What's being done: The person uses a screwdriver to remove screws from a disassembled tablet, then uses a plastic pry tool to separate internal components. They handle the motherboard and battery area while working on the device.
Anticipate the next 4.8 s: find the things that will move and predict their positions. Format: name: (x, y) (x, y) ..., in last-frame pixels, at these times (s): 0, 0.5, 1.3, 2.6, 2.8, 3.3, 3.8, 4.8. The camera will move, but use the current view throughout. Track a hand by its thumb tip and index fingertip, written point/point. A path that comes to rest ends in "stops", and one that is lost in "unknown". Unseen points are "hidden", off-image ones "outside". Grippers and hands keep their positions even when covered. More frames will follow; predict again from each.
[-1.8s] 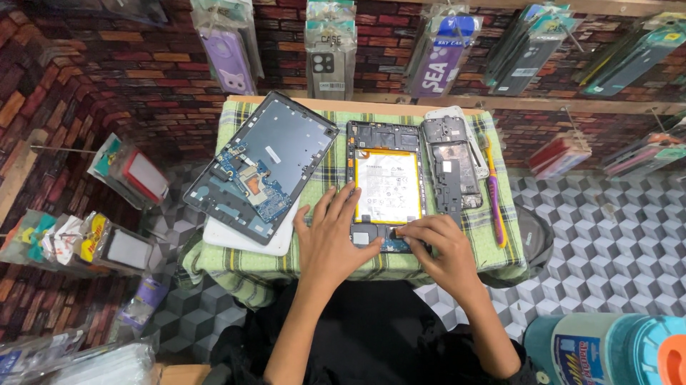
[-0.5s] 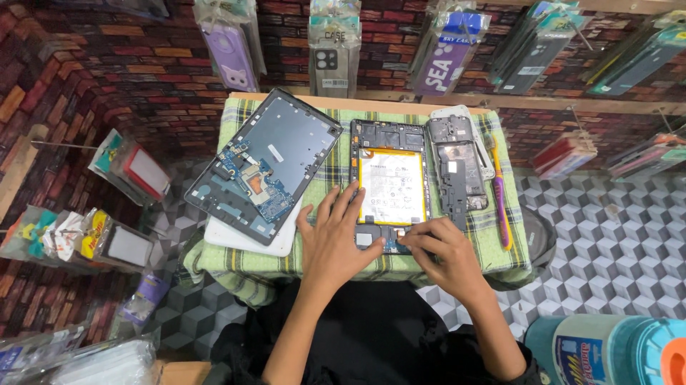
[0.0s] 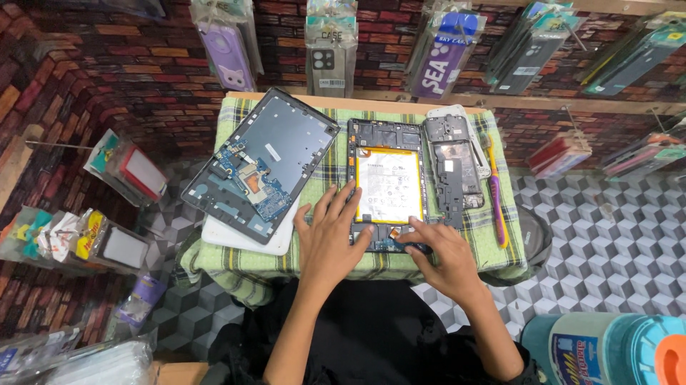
left hand: (368, 231)/(355, 193) (381, 243)/(358, 193) (380, 239)/(360, 193) (375, 232)/(365, 225) (373, 230)/(360, 240) (375, 233)/(365, 243) (375, 242)/(363, 245) (375, 240)/(373, 236)
right hand: (409, 249)/(410, 216) (411, 252)/(396, 234) (412, 251)/(406, 226) (439, 236)/(428, 215) (438, 235)/(428, 216) (440, 237)/(427, 219) (406, 256)/(393, 244) (411, 248)/(400, 235)

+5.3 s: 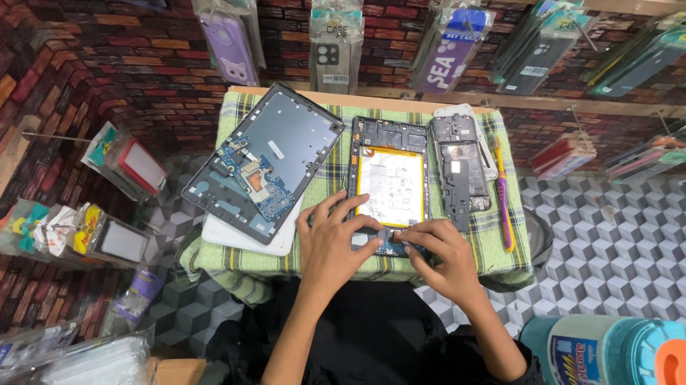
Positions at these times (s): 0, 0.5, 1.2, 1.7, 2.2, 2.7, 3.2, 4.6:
right hand: (410, 250)/(402, 236) (394, 265)/(393, 246) (407, 253)/(403, 236) (409, 247)/(404, 238) (411, 249)/(405, 238) (420, 248)/(402, 239) stops

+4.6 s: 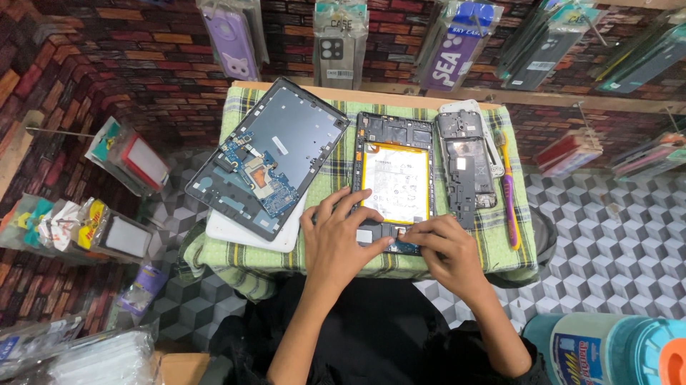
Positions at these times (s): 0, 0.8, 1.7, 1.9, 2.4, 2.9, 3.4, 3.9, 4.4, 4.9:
black plastic cover plate: (463, 190) (463, 190) (463, 190) (463, 190) (463, 190) (463, 190) (463, 190) (463, 190) (457, 192) (402, 231)
left hand: (388, 243)/(375, 226) (388, 242)/(375, 224) (386, 241)/(374, 224) (387, 241)/(374, 223) (387, 241)/(374, 223) (386, 242)/(374, 225) (389, 240)/(375, 224) (381, 232)/(374, 223) (382, 230)/(375, 222) (350, 207)/(358, 188)
right hand: (425, 245)/(405, 236) (425, 244)/(404, 231) (421, 247)/(404, 235) (420, 248)/(406, 239) (419, 249)/(404, 240) (409, 247)/(404, 245) (422, 246)/(408, 240) (456, 221)/(450, 209) (452, 213)/(475, 181) (423, 247)/(428, 218)

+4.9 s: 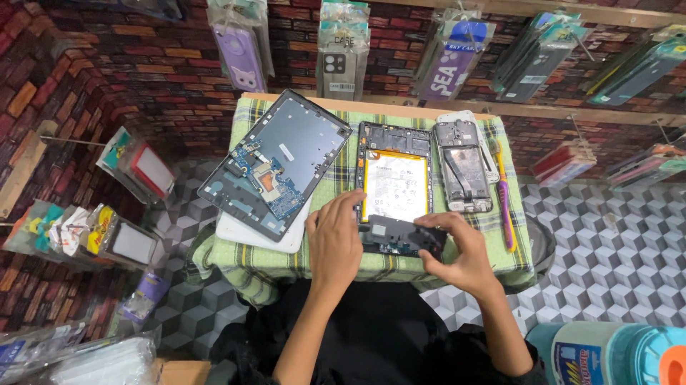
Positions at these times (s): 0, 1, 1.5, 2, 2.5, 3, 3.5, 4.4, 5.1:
black plastic cover plate: (403, 235) (387, 240) stops
black and green precision screwdriver: hidden hidden (351, 221) (340, 209) (392, 283) (453, 188) stops
left hand: (352, 213)/(360, 195) (362, 220)/(357, 199) (355, 219)/(355, 201) (339, 247)/(336, 232) (392, 312)/(397, 296) (302, 133)/(314, 130) (304, 164)/(305, 157) (312, 162)/(313, 163) (313, 160)/(311, 160)
right hand: (423, 253)/(427, 224) (418, 260)/(405, 250) (424, 248)/(414, 234) (421, 241)/(416, 223) (396, 272)/(392, 261) (431, 197)/(511, 172) (428, 199)/(495, 171) stops

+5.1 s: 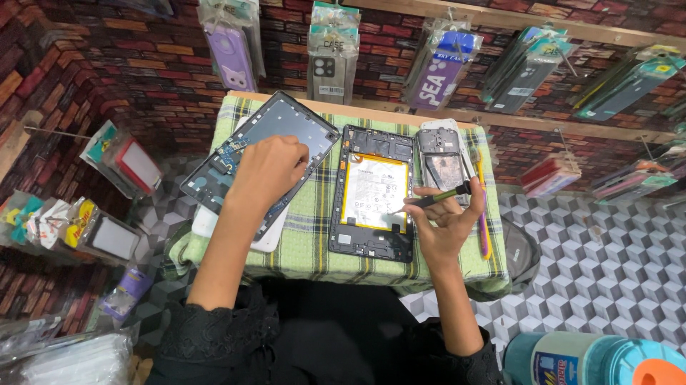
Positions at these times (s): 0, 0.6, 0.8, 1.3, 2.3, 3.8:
black and green precision screwdriver: (435, 199) (433, 202) (433, 201) (406, 193) (415, 213) (376, 230)
left hand: (299, 161)/(298, 161) (353, 202)/(349, 195) (363, 219)/(363, 206) (356, 214)/(353, 191) (358, 222)/(359, 198) (345, 192)/(348, 182)
right hand: (409, 206)/(473, 178) (415, 207)/(469, 179) (418, 208)/(470, 180) (394, 197)/(443, 167) (401, 218)/(458, 197) (370, 237)/(392, 212)

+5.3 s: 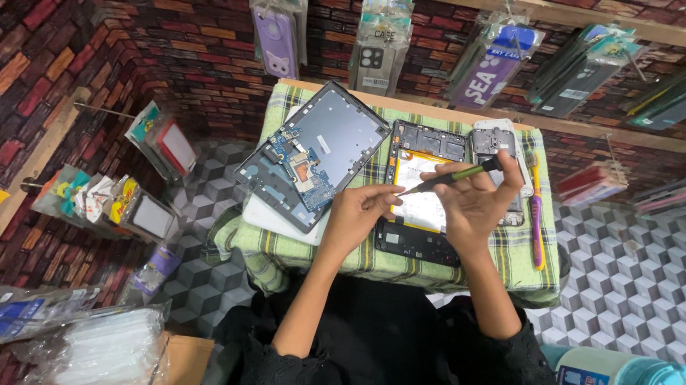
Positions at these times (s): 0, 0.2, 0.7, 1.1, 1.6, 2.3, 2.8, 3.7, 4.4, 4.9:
black and green precision screwdriver: (452, 178) (450, 183) (467, 172) (471, 172) (467, 173) (475, 174) (459, 186) (462, 190) (458, 191) (456, 193)
left hand: (395, 196)/(400, 188) (396, 202)/(399, 196) (338, 166)/(341, 160) (337, 156)/(341, 154) (334, 159)/(337, 163) (391, 192)/(384, 190) (394, 205)/(385, 194) (396, 207)/(391, 188) stops
right hand: (438, 186)/(497, 154) (436, 192)/(494, 159) (452, 177)/(514, 159) (456, 176)/(520, 160) (452, 177)/(514, 161) (462, 177)/(534, 161) (443, 193)/(506, 162) (444, 196)/(509, 167) (442, 197)/(503, 170) (439, 199)/(499, 174)

